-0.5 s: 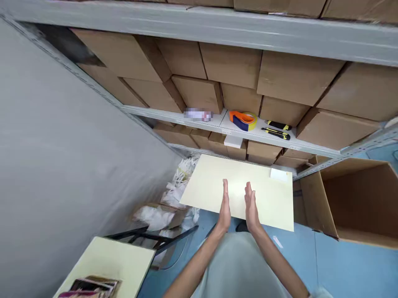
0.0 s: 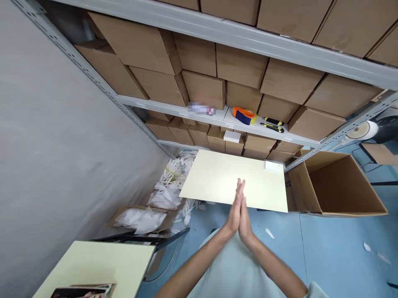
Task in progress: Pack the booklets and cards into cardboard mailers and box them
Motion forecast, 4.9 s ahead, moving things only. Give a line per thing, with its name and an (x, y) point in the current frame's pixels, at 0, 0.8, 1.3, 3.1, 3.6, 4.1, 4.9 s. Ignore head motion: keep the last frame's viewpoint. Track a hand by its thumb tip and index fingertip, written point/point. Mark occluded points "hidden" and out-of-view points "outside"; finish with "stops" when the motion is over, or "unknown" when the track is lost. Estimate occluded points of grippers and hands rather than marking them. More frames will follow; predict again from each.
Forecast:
pink booklet: hidden hidden hidden outside outside outside (184, 201)
left hand: (238, 192)/(243, 179) (218, 235)/(229, 207) (221, 233)/(236, 208) outside outside outside (171, 212)/(176, 203)
right hand: (245, 199)/(242, 185) (228, 212)/(224, 190) (228, 219)/(227, 194) outside outside outside (195, 206)/(204, 198)

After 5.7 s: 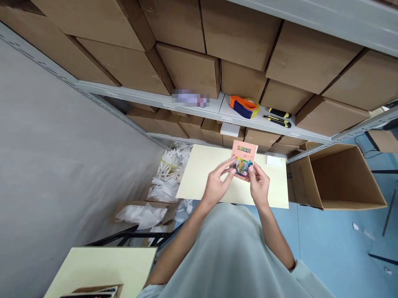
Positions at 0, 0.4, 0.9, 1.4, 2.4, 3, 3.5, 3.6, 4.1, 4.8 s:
pink booklet: (243, 160) (225, 150) (219, 136) (220, 147) (228, 152) (237, 145) (232, 156) (231, 157) (227, 158) (227, 154)
left hand: (237, 171)/(237, 160) (211, 159)/(214, 156) (217, 161)/(220, 156) (206, 152)/(211, 150) (212, 155)/(214, 153) (229, 165)/(231, 159) (224, 161)/(224, 159) (222, 161)/(222, 159) (215, 158)/(215, 149) (218, 149)/(218, 154)
right hand: (249, 167)/(245, 162) (235, 157)/(233, 152) (210, 153)/(215, 148) (225, 152)/(222, 151) (238, 159)/(232, 160) (228, 167)/(231, 157) (238, 163)/(236, 160) (239, 162)/(236, 161) (240, 162)/(237, 154) (238, 151)/(238, 163)

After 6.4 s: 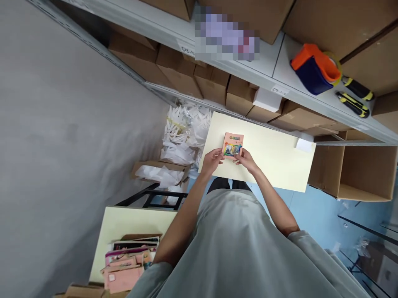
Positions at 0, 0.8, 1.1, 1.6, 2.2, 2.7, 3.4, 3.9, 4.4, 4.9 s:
pink booklet: (233, 147) (220, 127) stops
white foam wrapping sheet: hidden hidden hidden (169, 154) (157, 160) (185, 160) (253, 152) (253, 152) (262, 155) (260, 154)
left hand: (226, 152)/(224, 150) (200, 158)/(200, 154) (185, 174)/(195, 175) (169, 173)/(168, 170) (164, 172)/(171, 170) (177, 160)/(185, 156) (247, 154)/(251, 149) (245, 151)/(247, 146) (255, 160)/(253, 153) (261, 160)/(257, 148)
right hand: (232, 153)/(235, 151) (208, 158)/(210, 155) (169, 173)/(172, 177) (176, 165)/(176, 162) (165, 161)/(169, 160) (199, 156)/(198, 152) (258, 155)/(254, 152) (254, 165)/(250, 165) (278, 157)/(276, 158) (261, 159)/(265, 151)

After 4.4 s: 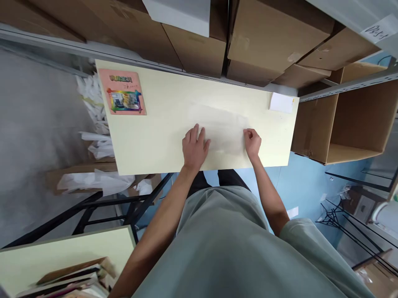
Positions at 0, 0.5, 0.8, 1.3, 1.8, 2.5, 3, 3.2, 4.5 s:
pink booklet: (123, 92) (123, 92) (123, 92) (123, 92) (123, 102) (201, 128) (203, 128) (203, 128) (231, 127)
white foam wrapping sheet: (219, 130) (216, 130) (218, 128) (218, 128) (218, 128) (218, 128) (218, 128) (224, 125) (232, 126)
left hand: (210, 140)/(207, 130) (219, 139)/(211, 120) (220, 142)/(206, 122) (116, 111)/(99, 98) (124, 112)/(119, 111) (191, 135)/(193, 136) (191, 135)/(187, 131) (190, 134)/(193, 136) (224, 130)/(220, 129)
right hand: (247, 129)/(246, 131) (222, 137)/(226, 123) (221, 137)/(225, 124) (152, 118)/(146, 104) (146, 118)/(143, 112) (212, 130)/(213, 128) (216, 133)/(215, 130) (217, 135)/(214, 130) (243, 133)/(240, 134)

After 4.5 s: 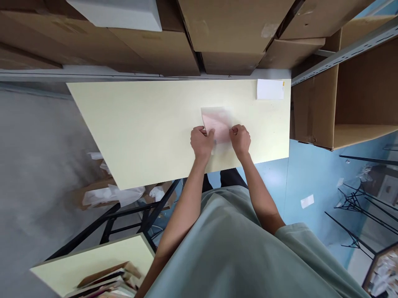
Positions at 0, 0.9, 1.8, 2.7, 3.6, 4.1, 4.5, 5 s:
pink booklet: (217, 127) (204, 141) (98, 177) (102, 114) (115, 121) stops
white foam wrapping sheet: (217, 125) (203, 143) (83, 181) (94, 112) (115, 125) stops
left hand: (212, 130)/(206, 130) (211, 147)/(210, 138) (40, 164)/(82, 166) (88, 123)/(88, 113) outside outside outside outside
right hand: (233, 130)/(230, 131) (209, 142)/(204, 145) (131, 177)/(113, 167) (101, 125)/(108, 106) outside unknown

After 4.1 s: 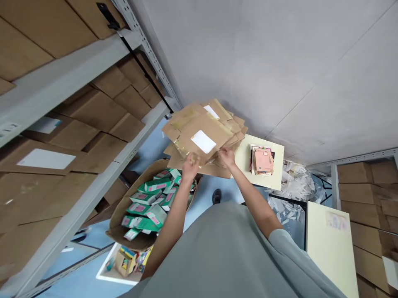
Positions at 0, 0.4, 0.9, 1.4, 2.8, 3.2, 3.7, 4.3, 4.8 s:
cardboard box with white label: (198, 135) (192, 136) (276, 159) outside outside outside outside outside (362, 287)
left hand: (199, 158)/(194, 153) (190, 157)/(189, 157) (252, 159)/(249, 155) (349, 244)/(342, 231) (364, 268)/(368, 259) (377, 278)/(385, 279) (380, 295)/(375, 281) (381, 287)/(373, 281) (363, 275)/(356, 258)

